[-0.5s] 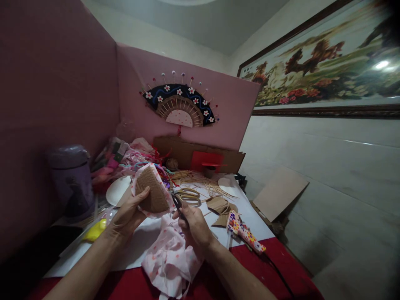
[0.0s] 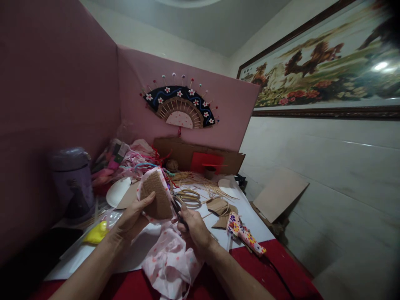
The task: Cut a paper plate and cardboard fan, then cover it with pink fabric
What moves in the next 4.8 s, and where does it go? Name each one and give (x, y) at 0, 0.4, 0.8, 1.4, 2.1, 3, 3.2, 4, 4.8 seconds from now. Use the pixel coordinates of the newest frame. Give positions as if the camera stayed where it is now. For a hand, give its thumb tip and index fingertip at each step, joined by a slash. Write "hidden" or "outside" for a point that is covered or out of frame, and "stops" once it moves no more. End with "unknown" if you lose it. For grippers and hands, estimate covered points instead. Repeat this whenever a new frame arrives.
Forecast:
cardboard fan piece covered in pink fabric: (156, 194) (155, 193) (157, 195) (159, 196) (159, 195) (161, 196) (161, 196) (164, 198) (165, 199)
left hand: (158, 195)/(160, 185) (156, 193)/(155, 182) (159, 195)/(160, 184) (160, 196)/(160, 185) (161, 196)/(162, 187) (162, 196)/(163, 186) (164, 197)/(162, 184) (165, 199)/(167, 189) (167, 200)/(169, 191)

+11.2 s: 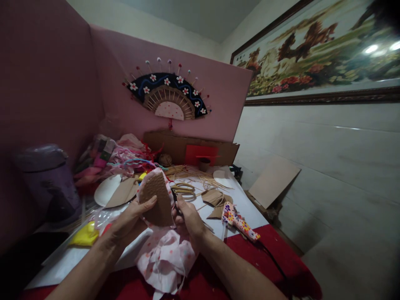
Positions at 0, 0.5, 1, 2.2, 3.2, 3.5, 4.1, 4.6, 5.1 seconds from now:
cardboard fan piece covered in pink fabric: (156, 198) (157, 200) (156, 199) (153, 196) (150, 199) (149, 201) (146, 200) (148, 202) (152, 204)
small black thread snips: (176, 200) (177, 201) (177, 201) (185, 199) (181, 202) (178, 195) (169, 199) (169, 204) (171, 203)
left hand: (159, 198)/(162, 191) (159, 199)/(163, 190) (160, 199)/(162, 190) (151, 192)/(152, 181) (149, 190)/(151, 180) (149, 189)/(151, 181) (145, 190)/(146, 177) (149, 191)/(151, 181) (153, 193)/(156, 183)
right hand: (179, 191)/(173, 210) (179, 190)/(175, 212) (179, 190)/(174, 211) (169, 212)/(181, 210) (169, 210)/(177, 211) (181, 195)/(175, 211) (175, 198)/(172, 218) (173, 199)/(171, 220) (176, 196)/(172, 219)

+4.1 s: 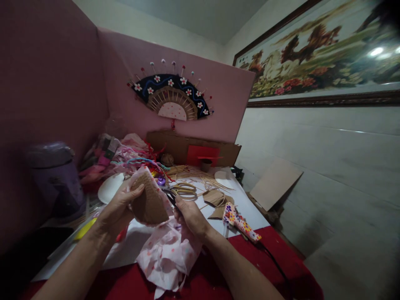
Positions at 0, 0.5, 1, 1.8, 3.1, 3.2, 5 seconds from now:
cardboard fan piece covered in pink fabric: (149, 197) (152, 200) (155, 202) (159, 204) stops
left hand: (149, 188)/(149, 175) (152, 189)/(154, 179) (156, 191)/(159, 182) (160, 193)/(161, 179) stops

